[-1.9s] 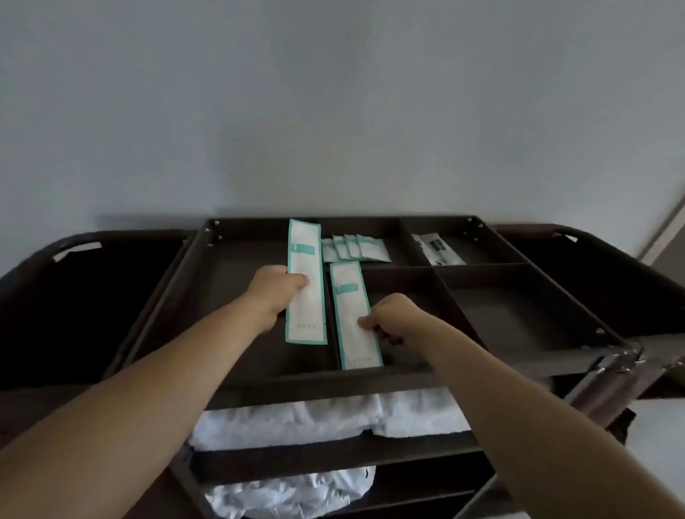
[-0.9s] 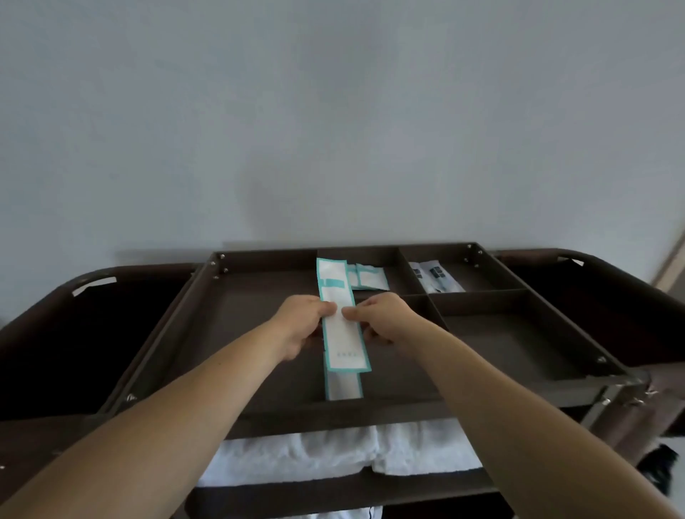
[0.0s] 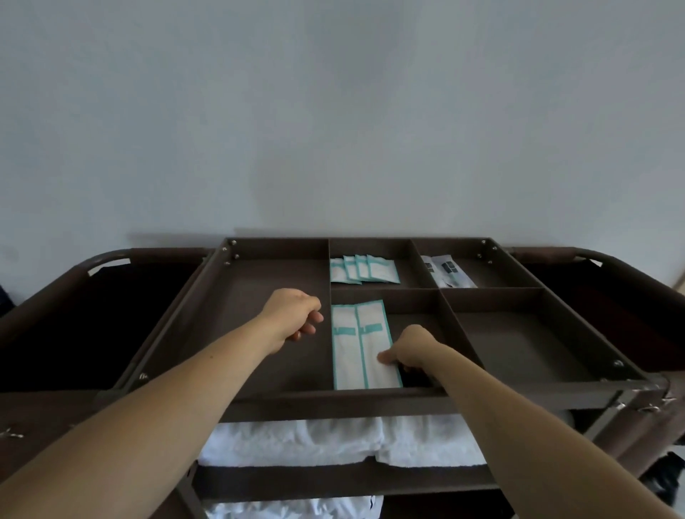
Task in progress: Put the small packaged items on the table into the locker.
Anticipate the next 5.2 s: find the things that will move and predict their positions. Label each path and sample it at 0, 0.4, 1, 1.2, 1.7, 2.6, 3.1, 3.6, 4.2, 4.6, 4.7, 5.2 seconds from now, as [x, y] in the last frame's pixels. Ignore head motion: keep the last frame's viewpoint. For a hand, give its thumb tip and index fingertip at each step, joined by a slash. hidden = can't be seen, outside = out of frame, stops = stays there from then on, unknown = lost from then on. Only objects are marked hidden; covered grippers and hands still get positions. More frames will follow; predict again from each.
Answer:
long white packet with teal border: [378, 345] [373, 343] [380, 323] stops
long white packet with teal border: hidden hidden hidden hidden hidden [100, 343] [100, 343] [100, 343] [96, 353] [76, 350] [62, 355] [41, 378]
long white packet with teal border: hidden hidden hidden hidden hidden hidden [64, 343] [64, 343] [64, 343] [64, 343] [64, 343] [78, 351]
left hand: [315, 304]/[317, 310] [301, 311]/[304, 317] [88, 360]/[64, 330] outside outside outside outside [26, 353]/[31, 356] [58, 364]/[61, 370] [63, 356]/[66, 358] [62, 357]/[65, 359] [39, 373]/[43, 367]
right hand: [377, 358]/[395, 355] [374, 355]/[394, 345] [166, 360]/[195, 315] outside/[29, 346] outside outside outside/[16, 353] [84, 344]/[105, 337] [106, 359]/[116, 356] [86, 374]/[83, 364] [74, 378]/[70, 369] [91, 359]/[103, 354]

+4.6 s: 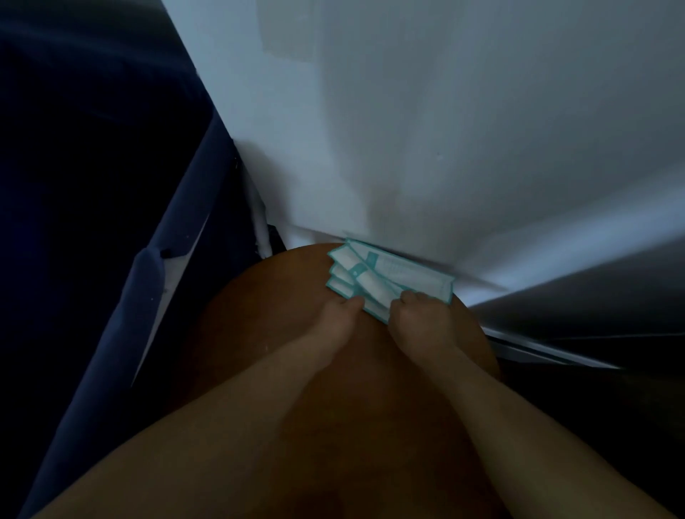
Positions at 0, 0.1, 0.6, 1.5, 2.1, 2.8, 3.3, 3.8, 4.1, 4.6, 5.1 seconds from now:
long white packet with teal border: [369, 280] [352, 291] [327, 326] [302, 356] outside hidden hidden hidden hidden hidden hidden
long white packet with teal border: [347, 277] [347, 277] [380, 289] [380, 318] outside hidden hidden hidden hidden hidden hidden
left hand: [360, 296]/[367, 303] [356, 296]/[363, 303] [321, 315]/[327, 309] [299, 345]/[300, 334] outside/[184, 493] unknown
right hand: [410, 343]/[410, 332] [396, 351]/[397, 343] [396, 301]/[404, 286] [375, 331]/[387, 313] [333, 513]/[339, 501] unknown

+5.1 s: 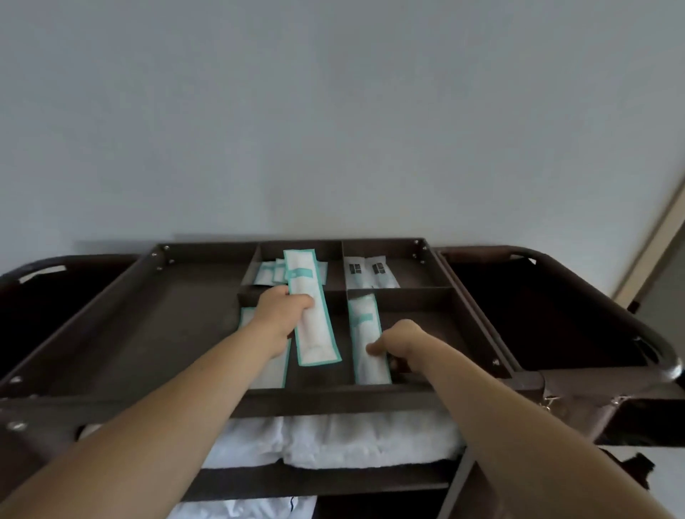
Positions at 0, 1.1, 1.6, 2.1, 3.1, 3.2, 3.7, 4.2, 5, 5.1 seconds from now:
long white packet with teal border: [311, 307] [384, 322] [393, 344] [390, 344] [357, 361] [357, 361] hidden hidden hidden hidden
left hand: [311, 302]/[310, 297] [362, 305]/[366, 307] [334, 310]/[328, 310] [326, 314]/[318, 306] outside outside outside outside outside outside
right hand: [367, 354]/[381, 352] [378, 323]/[387, 331] [395, 361]/[411, 357] [384, 360]/[407, 357] [35, 425]/[87, 363] outside outside outside outside outside

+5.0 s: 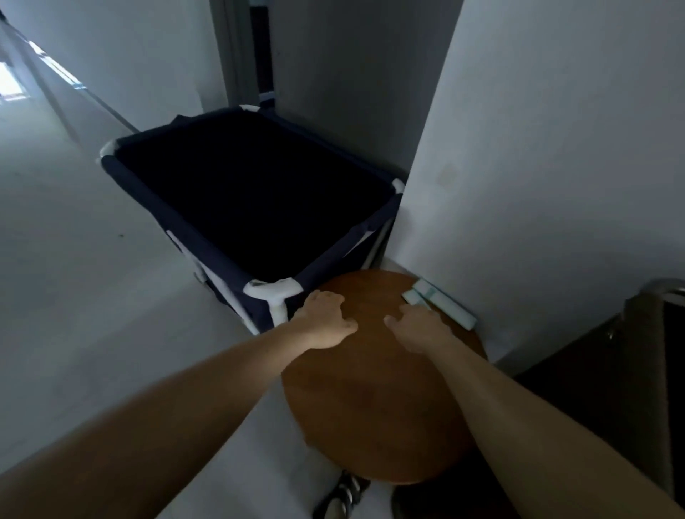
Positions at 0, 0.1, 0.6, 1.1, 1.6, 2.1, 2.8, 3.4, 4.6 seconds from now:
long white packet with teal border: [417, 302] [417, 302] [417, 302] [425, 318] [407, 316] [394, 317] [389, 315] [406, 282] hidden
long white packet with teal border: [444, 303] [444, 303] [444, 303] [444, 303] [444, 303] [441, 297] [426, 324] [444, 297] hidden
left hand: [355, 320]/[340, 293] [367, 312]/[351, 286] [391, 299]/[382, 296] [406, 309]/[401, 309] [408, 309]/[408, 312] [398, 306]/[400, 305] [397, 310]/[393, 304] [408, 279]/[410, 273] unknown
right hand: [384, 314]/[401, 310] [392, 308]/[408, 305] [433, 306]/[440, 310] [435, 331]/[447, 330] [404, 320]/[408, 323] [448, 314]/[454, 308] [413, 335]/[420, 335] [437, 306]/[438, 308] unknown

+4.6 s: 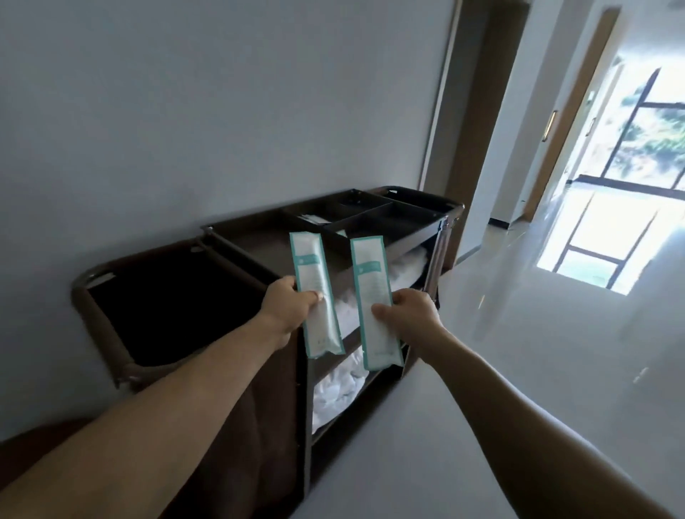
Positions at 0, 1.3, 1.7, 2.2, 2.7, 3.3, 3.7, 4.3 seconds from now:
long white packet with teal border: [317, 294] [415, 204] [388, 201] [375, 202] [381, 206] [399, 205] [406, 219] [408, 224]
long white packet with teal border: [376, 303] [452, 205] [422, 207] [411, 218] [412, 219] [430, 210] stops
left hand: [318, 297]/[312, 289] [418, 204]/[412, 202] [390, 200]/[389, 197] [380, 200]/[374, 199] [385, 204]/[383, 202] [400, 203]/[396, 203] [395, 203]/[397, 203] [387, 204]/[389, 205]
right hand: [371, 305]/[378, 307] [446, 211]/[451, 212] [415, 211]/[420, 212] [402, 225]/[408, 222] [403, 231]/[410, 224] [402, 203]/[406, 210] [407, 222]/[410, 220] [412, 223]/[416, 227]

